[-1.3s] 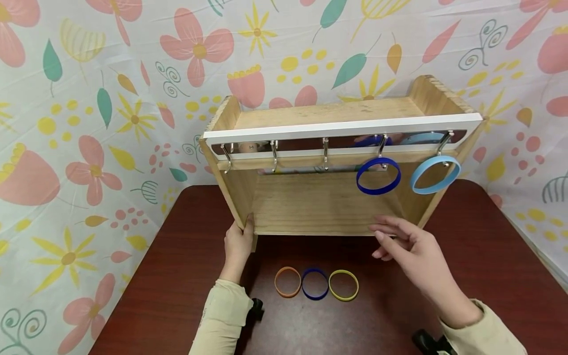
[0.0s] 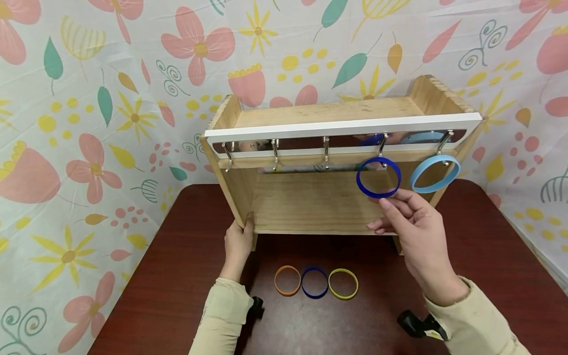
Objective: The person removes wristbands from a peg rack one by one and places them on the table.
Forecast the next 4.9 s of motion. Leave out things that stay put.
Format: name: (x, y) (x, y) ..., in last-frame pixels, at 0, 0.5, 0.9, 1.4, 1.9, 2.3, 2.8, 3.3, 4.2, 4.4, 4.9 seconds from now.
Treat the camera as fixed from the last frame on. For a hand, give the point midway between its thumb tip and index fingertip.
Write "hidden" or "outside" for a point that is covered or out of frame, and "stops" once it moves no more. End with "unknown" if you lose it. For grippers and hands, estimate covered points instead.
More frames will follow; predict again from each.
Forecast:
dark blue wristband: (378, 177) (379, 178) (380, 179) (379, 180) (381, 181) (384, 183) (380, 197) (382, 210) (375, 238) (376, 242) (377, 250)
right hand: (391, 198) (397, 198) (398, 198) (398, 199) (399, 199) (403, 200) (404, 212) (406, 223) (400, 245) (400, 248) (401, 254)

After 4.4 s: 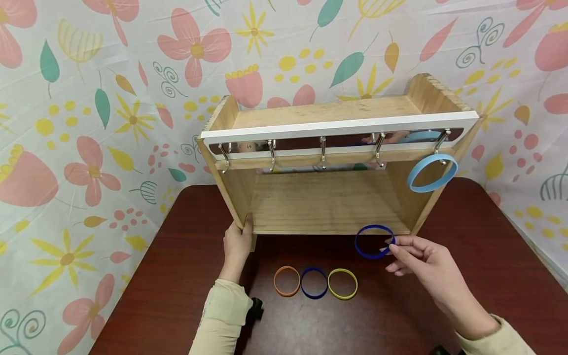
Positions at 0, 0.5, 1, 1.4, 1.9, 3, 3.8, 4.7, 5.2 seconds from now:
dark blue wristband: (375, 242) (375, 250) (376, 260) (378, 269) (376, 281) (373, 287) stops
right hand: (399, 247) (400, 253) (402, 260) (403, 268) (398, 279) (398, 280) (410, 249) (432, 205) (438, 195)

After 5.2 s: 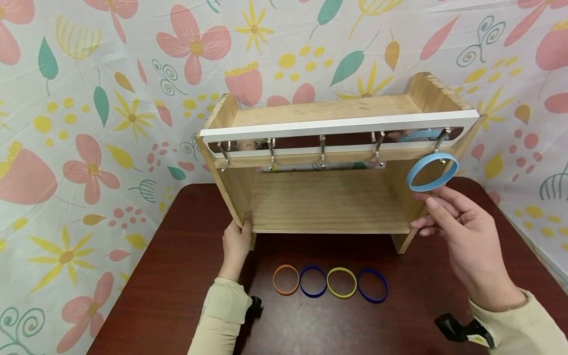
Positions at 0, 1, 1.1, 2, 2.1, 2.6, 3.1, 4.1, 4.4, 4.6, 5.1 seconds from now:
light blue wristband: (433, 173) (435, 174) (436, 175) (440, 181) (441, 182) (443, 192) (428, 210) (411, 246) (407, 256) (407, 261) (407, 276)
right hand: (438, 195) (448, 194) (450, 194) (455, 203) (457, 203) (463, 205) (456, 220) (434, 252) (431, 259) (430, 263) (429, 276)

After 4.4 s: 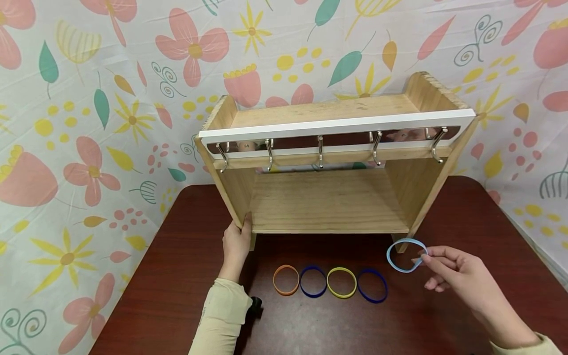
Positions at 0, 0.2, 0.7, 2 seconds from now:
light blue wristband: (406, 255) (406, 260) (407, 276) (402, 289)
right hand: (430, 258) (429, 262) (429, 275) (428, 284)

